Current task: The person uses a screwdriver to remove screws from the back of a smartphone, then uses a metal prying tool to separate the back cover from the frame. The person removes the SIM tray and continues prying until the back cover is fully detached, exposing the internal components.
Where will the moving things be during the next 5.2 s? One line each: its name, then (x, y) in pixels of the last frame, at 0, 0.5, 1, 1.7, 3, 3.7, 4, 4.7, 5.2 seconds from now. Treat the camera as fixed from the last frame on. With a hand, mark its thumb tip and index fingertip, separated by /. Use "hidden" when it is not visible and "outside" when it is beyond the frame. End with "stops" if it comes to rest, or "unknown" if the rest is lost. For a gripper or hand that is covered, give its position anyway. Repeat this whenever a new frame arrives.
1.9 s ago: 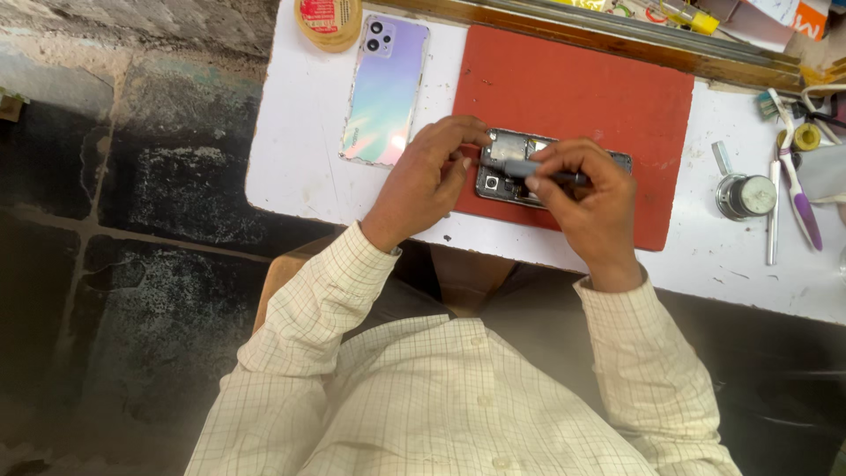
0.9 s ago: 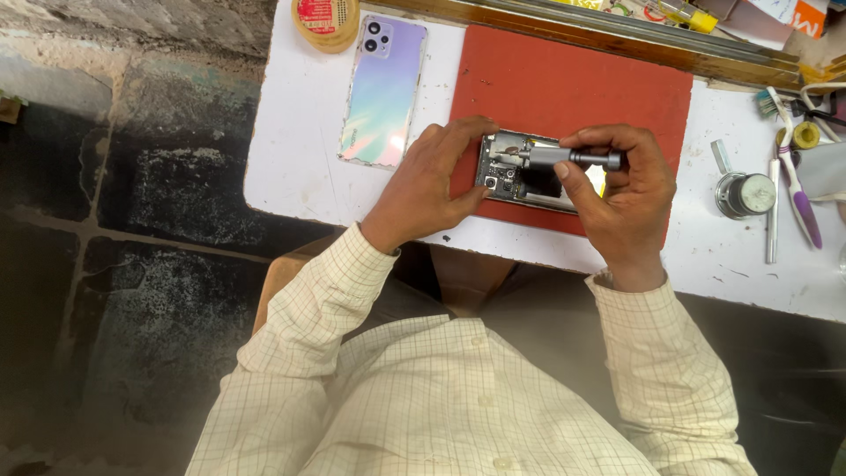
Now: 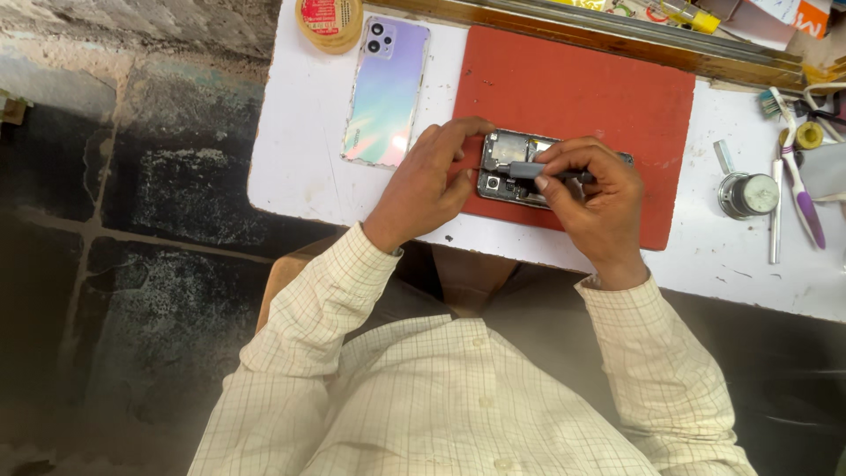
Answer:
grey precision screwdriver: (542, 172) (562, 146) (541, 137) (511, 121) (512, 121) (544, 139) (559, 150) (565, 128) (557, 117)
small round silver magnet: (512, 154) (512, 154) (499, 149) hidden hidden hidden (498, 153) (512, 132) (505, 125)
left hand: (462, 176)/(486, 128) (465, 181)/(487, 129) (465, 179)/(486, 127) (462, 176)/(482, 125) (456, 177)/(479, 128) (475, 172)/(485, 127) (485, 162)/(480, 154) (483, 163)/(488, 133) (482, 173)/(485, 151)
right hand: (538, 180)/(548, 172) (559, 156)/(591, 123) (537, 145)/(554, 112) (500, 123)/(506, 102) (478, 132)/(514, 89) (542, 157)/(544, 141) (544, 167)/(564, 145) (554, 134)/(574, 111) (543, 124)/(561, 103)

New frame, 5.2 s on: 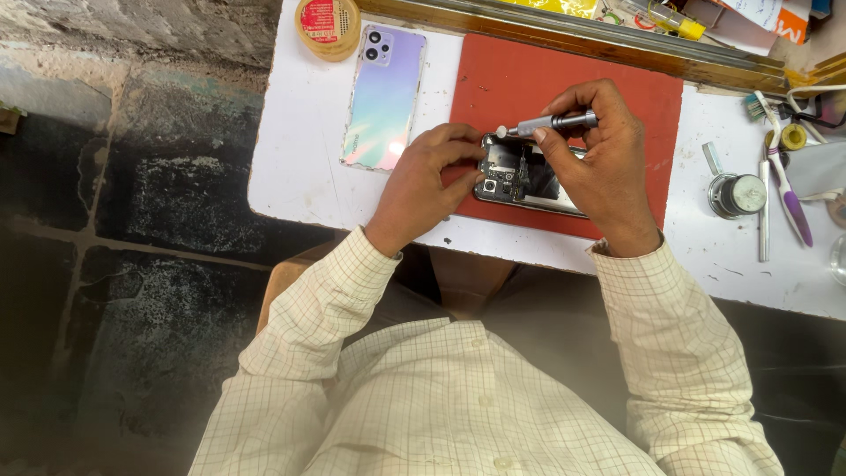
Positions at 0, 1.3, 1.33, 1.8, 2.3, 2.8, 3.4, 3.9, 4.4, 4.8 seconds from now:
grey precision screwdriver: (551, 123) (586, 159) (583, 156) (561, 140) (525, 109) (510, 108) (516, 107) (520, 107) (557, 119) (556, 129)
small round silver magnet: (501, 131) (531, 145) (527, 144) (512, 137) hidden hidden hidden hidden (513, 126) (509, 139)
left hand: (479, 177)/(482, 156) (501, 208)/(488, 129) (501, 208)/(489, 128) (499, 207)/(487, 127) (499, 204)/(488, 131) (496, 201)/(483, 132) (499, 201)/(485, 134) (498, 203)/(488, 132) (498, 191)/(486, 128) (491, 179)/(486, 132)
right hand: (538, 130)/(555, 109) (573, 165)/(604, 159) (570, 163)/(601, 154) (551, 146)/(572, 129) (500, 127)/(522, 93) (496, 109)/(486, 87) (490, 120)/(511, 71) (507, 125)/(521, 82) (556, 132)/(558, 118) (546, 140)/(560, 119)

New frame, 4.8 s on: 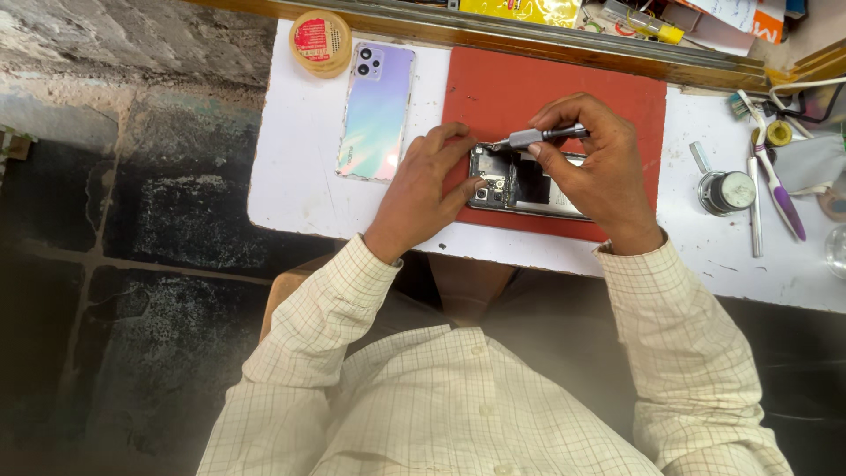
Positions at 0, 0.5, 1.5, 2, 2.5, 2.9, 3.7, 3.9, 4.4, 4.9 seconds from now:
grey precision screwdriver: (541, 136) (565, 130) (565, 130) (569, 128) (575, 123) (578, 121) (574, 123) (589, 110) (616, 96) (622, 83)
small round silver magnet: (496, 147) (513, 132) hidden hidden hidden hidden hidden hidden hidden hidden
left hand: (481, 186)/(475, 142) (471, 152)/(479, 129) (488, 137)/(500, 122) (487, 142)/(493, 138) (454, 69)/(460, 56) (465, 98)/(456, 64) (525, 118)/(536, 104) (497, 74)/(505, 67) (491, 72)/(498, 71) (501, 82)/(497, 84)
right hand: (531, 147)/(543, 126) (553, 135)/(577, 118) (552, 137)/(574, 116) (558, 133)/(578, 113) (562, 129)/(584, 112) (565, 124)/(590, 110) (573, 123)/(581, 117) (603, 107)/(595, 105) (636, 95)/(630, 81) (644, 88)/(626, 65)

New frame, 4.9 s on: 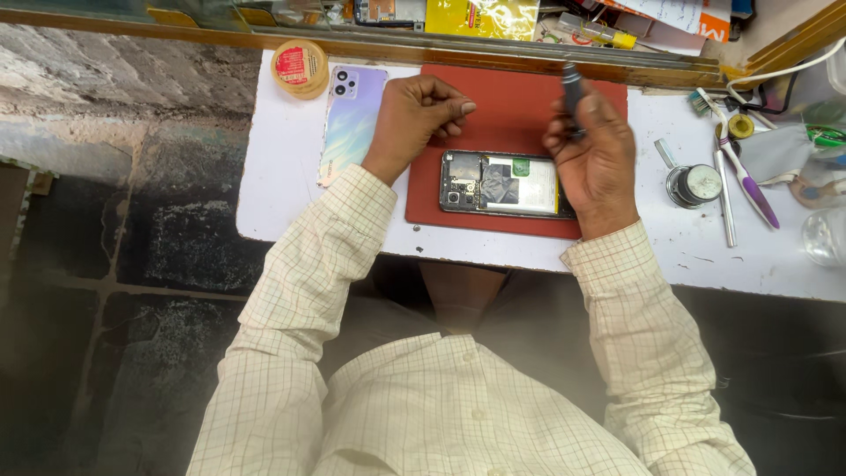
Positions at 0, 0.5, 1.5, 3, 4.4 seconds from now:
grey precision screwdriver: (572, 97) (487, 96) (509, 93) (527, 86) (628, 153)
small round silver magnet: hidden hidden hidden (498, 98) (569, 143)
left hand: (466, 102)/(463, 104) (467, 114)/(461, 110) (451, 97)/(440, 96) (455, 105)/(438, 103) (457, 226)/(448, 139)
right hand: (591, 99)/(575, 81) (472, 98)/(472, 107) (485, 104)/(488, 99) (501, 96)/(505, 90) (605, 158)/(610, 144)

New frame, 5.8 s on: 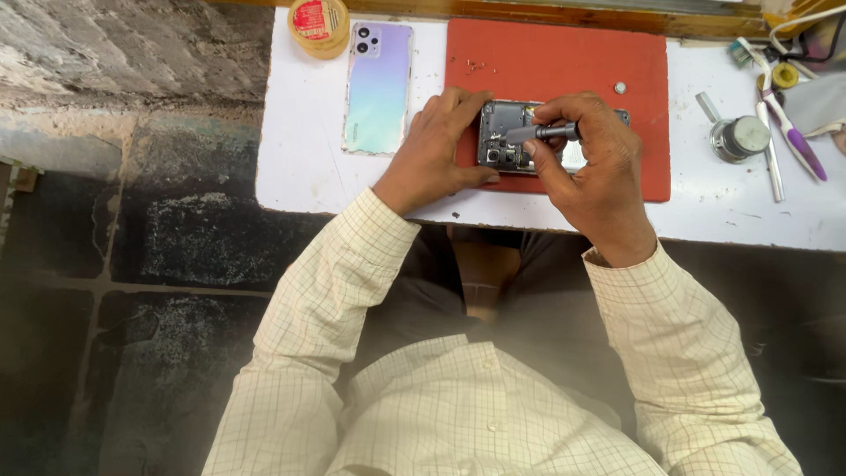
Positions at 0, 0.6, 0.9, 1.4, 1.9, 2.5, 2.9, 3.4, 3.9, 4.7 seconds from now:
grey precision screwdriver: (537, 132) (500, 110) (499, 103) (497, 92) (487, 101) (512, 86) (503, 92) (498, 96) (503, 111) (639, 104)
left hand: (493, 183)/(489, 93) (487, 184)/(486, 100) (489, 179)/(474, 107) (486, 177)/(477, 83) (483, 176)/(480, 85) (488, 178)/(480, 84) (488, 177)/(476, 88) (486, 179)/(482, 86) (484, 179)/(480, 88) (490, 180)/(489, 87)
right hand: (530, 143)/(545, 118) (498, 117)/(486, 95) (457, 104)/(471, 94) (486, 104)/(501, 75) (463, 119)/(490, 70) (482, 94)/(499, 79) (475, 94)/(483, 77) (479, 108)/(499, 67) (503, 124)/(490, 109) (626, 108)/(654, 89)

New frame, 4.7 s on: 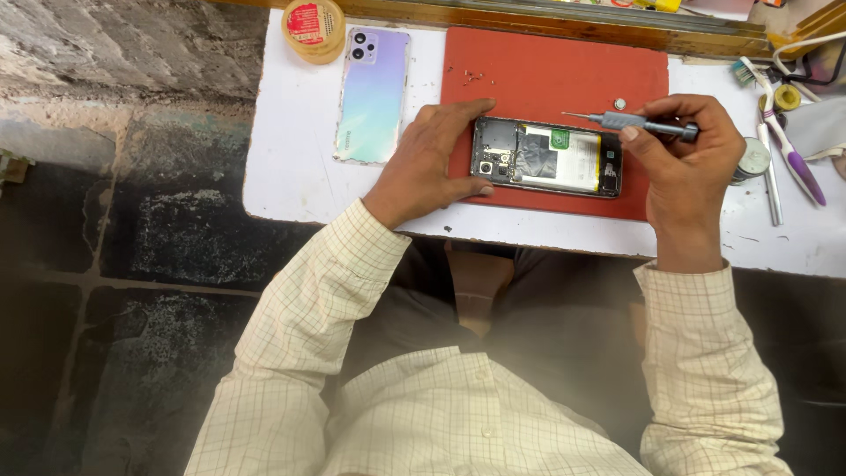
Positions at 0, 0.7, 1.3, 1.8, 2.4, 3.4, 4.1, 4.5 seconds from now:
grey precision screwdriver: (640, 123) (728, 168) (695, 211) (679, 209) (673, 204) (654, 163) (658, 163) (691, 168)
right hand: (627, 127)/(655, 109) (705, 176)/(793, 164) (677, 214)/(741, 203) (659, 212)/(724, 192) (657, 207)/(713, 182) (618, 187)/(697, 149) (615, 181)/(694, 134) (654, 183)/(739, 145)

